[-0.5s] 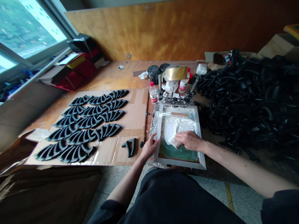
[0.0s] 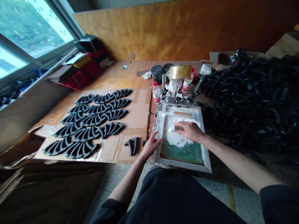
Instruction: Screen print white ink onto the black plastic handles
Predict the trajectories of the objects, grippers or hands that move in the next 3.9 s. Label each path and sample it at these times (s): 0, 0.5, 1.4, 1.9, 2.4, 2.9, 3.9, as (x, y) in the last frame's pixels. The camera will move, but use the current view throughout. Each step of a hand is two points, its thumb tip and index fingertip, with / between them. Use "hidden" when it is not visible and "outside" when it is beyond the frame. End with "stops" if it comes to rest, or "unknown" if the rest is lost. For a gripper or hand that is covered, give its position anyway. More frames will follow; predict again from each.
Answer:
aluminium screen printing frame: (181, 137) (208, 101) (205, 108) (205, 108) (188, 137) (181, 135) (197, 122)
small ink-covered squeegee: (178, 128) (183, 92) (183, 92) (183, 92) (183, 92) (177, 131) (184, 103)
black plastic handle: hidden (176, 135) hidden hidden (130, 148) stops
black plastic handle: hidden hidden (225, 130) (177, 135) hidden hidden hidden
left hand: (161, 139)/(159, 132) (150, 102)/(161, 102) unknown
right hand: (178, 132)/(173, 127) (199, 120)/(200, 121) (221, 134)/(219, 132) (176, 137)/(173, 131) unknown

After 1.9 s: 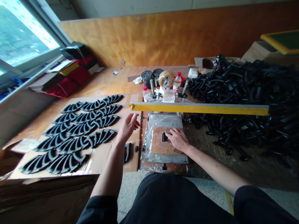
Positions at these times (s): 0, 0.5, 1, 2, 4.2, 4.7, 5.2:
aluminium screen printing frame: (191, 109) (177, 138) (173, 137) (186, 123) (180, 134) (173, 138) (173, 137)
small ink-covered squeegee: (169, 96) (169, 96) (165, 134) (166, 106) (166, 106) (165, 134) (168, 144)
black plastic handle: (167, 137) hidden hidden hidden (112, 157) stops
left hand: (136, 116)/(139, 119) (145, 134)/(150, 131) (153, 142)/(151, 137) (137, 115)/(148, 115) (142, 125)/(151, 126) (153, 141)/(151, 135) (153, 141)/(151, 135)

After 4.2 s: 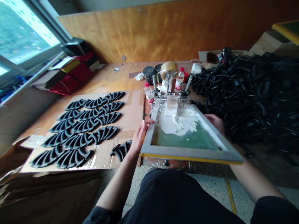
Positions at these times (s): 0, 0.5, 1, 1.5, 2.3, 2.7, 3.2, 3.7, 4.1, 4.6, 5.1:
aluminium screen printing frame: (183, 131) (176, 134) (176, 134) (187, 125) (185, 95) stops
small ink-covered squeegee: (171, 105) (170, 131) (172, 141) (171, 99) stops
black plastic handle: (130, 145) (130, 145) (130, 145) (130, 145) (130, 145) (123, 148) (125, 144) (119, 144) (118, 144) (112, 152) (106, 147)
black plastic handle: (125, 148) (125, 148) (125, 148) (125, 148) (125, 148) (125, 148) (125, 148) (119, 146) (119, 144) (114, 150) (105, 147)
black plastic handle: (121, 150) (121, 150) (121, 150) (121, 150) (121, 150) (121, 150) (111, 155) (110, 151) (109, 147) (105, 148) (95, 147)
black plastic handle: (115, 152) (115, 152) (115, 152) (115, 152) (115, 152) (107, 161) (103, 163) (102, 157) (100, 153) (97, 148) (85, 150)
black plastic handle: hidden hidden hidden hidden (130, 153) (123, 144) (126, 141) (121, 142) (120, 142) (113, 156) (110, 149)
left hand: (145, 122)/(154, 122) (156, 138)/(153, 132) (156, 138)/(154, 132) (142, 115)/(151, 115) (130, 149)/(132, 154) (113, 158)/(114, 165) (114, 157)/(110, 165) unknown
right hand: (205, 116)/(200, 115) (174, 132)/(171, 133) (175, 141)/(169, 140) (204, 101)/(202, 102) (135, 154)/(135, 151) (128, 153)/(125, 153) (129, 152)/(126, 150) (123, 154)/(119, 152) (124, 153)/(122, 151) (122, 160)/(118, 159) (126, 155)/(122, 156)

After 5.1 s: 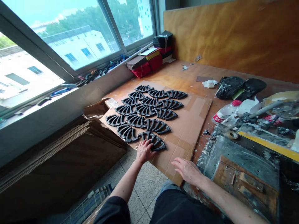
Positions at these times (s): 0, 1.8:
aluminium screen printing frame: (271, 141) (259, 160)
black plastic handle: (158, 144) (182, 162)
black plastic handle: (155, 141) (178, 159)
black plastic handle: (150, 138) (174, 158)
black plastic handle: (144, 136) (171, 158)
black plastic handle: (160, 147) (184, 165)
left hand: (154, 153)/(153, 145) (210, 181)/(199, 170)
right hand: (177, 170)/(172, 166) outside

